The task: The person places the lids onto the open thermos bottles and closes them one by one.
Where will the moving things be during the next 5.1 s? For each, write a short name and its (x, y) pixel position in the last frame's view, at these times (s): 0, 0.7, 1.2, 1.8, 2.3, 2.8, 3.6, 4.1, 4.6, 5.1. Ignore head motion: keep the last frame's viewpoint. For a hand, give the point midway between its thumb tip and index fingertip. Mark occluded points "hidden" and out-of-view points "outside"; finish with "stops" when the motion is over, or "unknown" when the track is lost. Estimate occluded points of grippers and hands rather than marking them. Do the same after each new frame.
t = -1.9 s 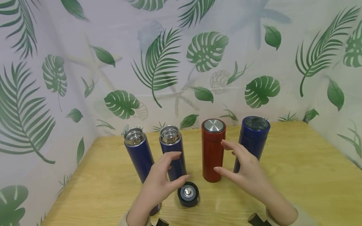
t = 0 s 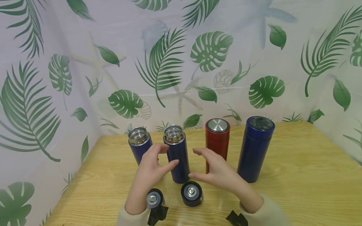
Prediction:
blue thermos bottle: (178, 154) (178, 154) (178, 154) (178, 154) (178, 154) (177, 155) (177, 155) (178, 159) (184, 165) (195, 171)
blue thermos lid with black top: (192, 193) (192, 193) (190, 193) (190, 194) (190, 193) (190, 191) (193, 183) (200, 171) (214, 157) (223, 151)
left hand: (180, 151) (179, 151) (179, 152) (178, 148) (176, 141) (179, 140) (180, 141) (182, 144) (188, 150) (199, 156)
right hand: (196, 157) (191, 175) (190, 182) (193, 186) (193, 186) (193, 184) (195, 176) (201, 166) (215, 153) (222, 147)

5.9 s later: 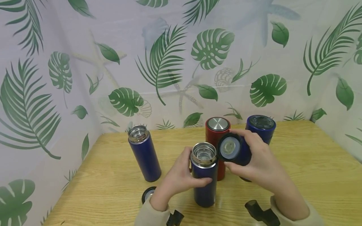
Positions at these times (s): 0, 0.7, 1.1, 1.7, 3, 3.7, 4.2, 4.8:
blue thermos bottle: (204, 175) (209, 178) (207, 179) (209, 183) stops
blue thermos lid with black top: (233, 149) (232, 147) (220, 149) (213, 151) (209, 156) stops
right hand: (229, 145) (228, 143) (220, 146) (215, 149) (213, 152) (213, 152) (212, 149) (212, 148)

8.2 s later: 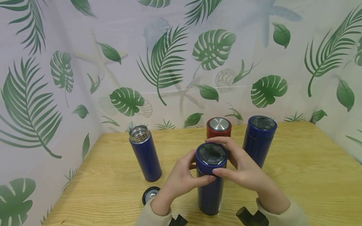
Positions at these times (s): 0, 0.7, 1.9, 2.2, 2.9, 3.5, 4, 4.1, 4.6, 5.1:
right hand: (213, 151) (209, 153) (209, 154) (207, 154) (208, 155) (209, 153) (208, 157) (208, 157) (209, 153) (210, 155)

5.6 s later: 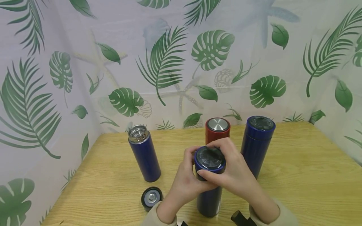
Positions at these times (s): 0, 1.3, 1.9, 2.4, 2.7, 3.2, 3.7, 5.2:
left hand: (214, 159) (209, 158) (210, 156) (209, 157) (209, 156) (206, 153) (207, 156) (214, 158)

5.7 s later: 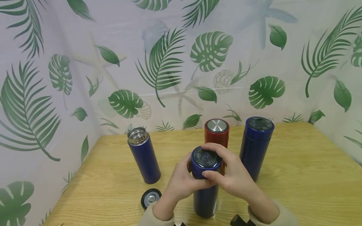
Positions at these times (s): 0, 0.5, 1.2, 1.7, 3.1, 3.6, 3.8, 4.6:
blue thermos bottle: (205, 191) (204, 189) (182, 166) (181, 164) (181, 156) stops
blue thermos lid with black top: (206, 161) (203, 158) (177, 140) (177, 138) (178, 132) stops
left hand: (214, 160) (211, 158) (187, 142) (184, 143) (179, 138) (194, 149) (201, 159) (203, 178)
right hand: (205, 155) (205, 152) (206, 153) (202, 157) (201, 160) (203, 161) (205, 162) (216, 167)

